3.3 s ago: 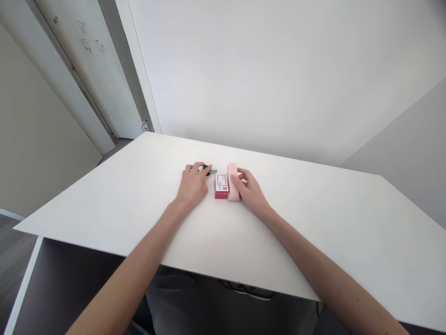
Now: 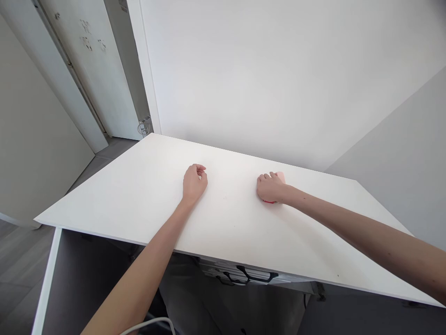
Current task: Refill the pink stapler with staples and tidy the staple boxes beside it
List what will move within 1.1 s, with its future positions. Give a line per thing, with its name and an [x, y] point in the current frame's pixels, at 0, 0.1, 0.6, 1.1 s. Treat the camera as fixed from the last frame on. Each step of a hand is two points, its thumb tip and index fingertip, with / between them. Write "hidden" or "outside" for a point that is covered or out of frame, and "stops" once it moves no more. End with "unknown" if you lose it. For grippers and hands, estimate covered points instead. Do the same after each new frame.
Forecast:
stack of red and white staple boxes: [270, 201] [279, 203] [314, 209] [317, 200]
pink stapler: [281, 179] [290, 180] [325, 188] [329, 195]
right hand: [260, 191]/[258, 185] [266, 192]/[263, 185] [299, 197]/[294, 189] [252, 187]/[251, 178]

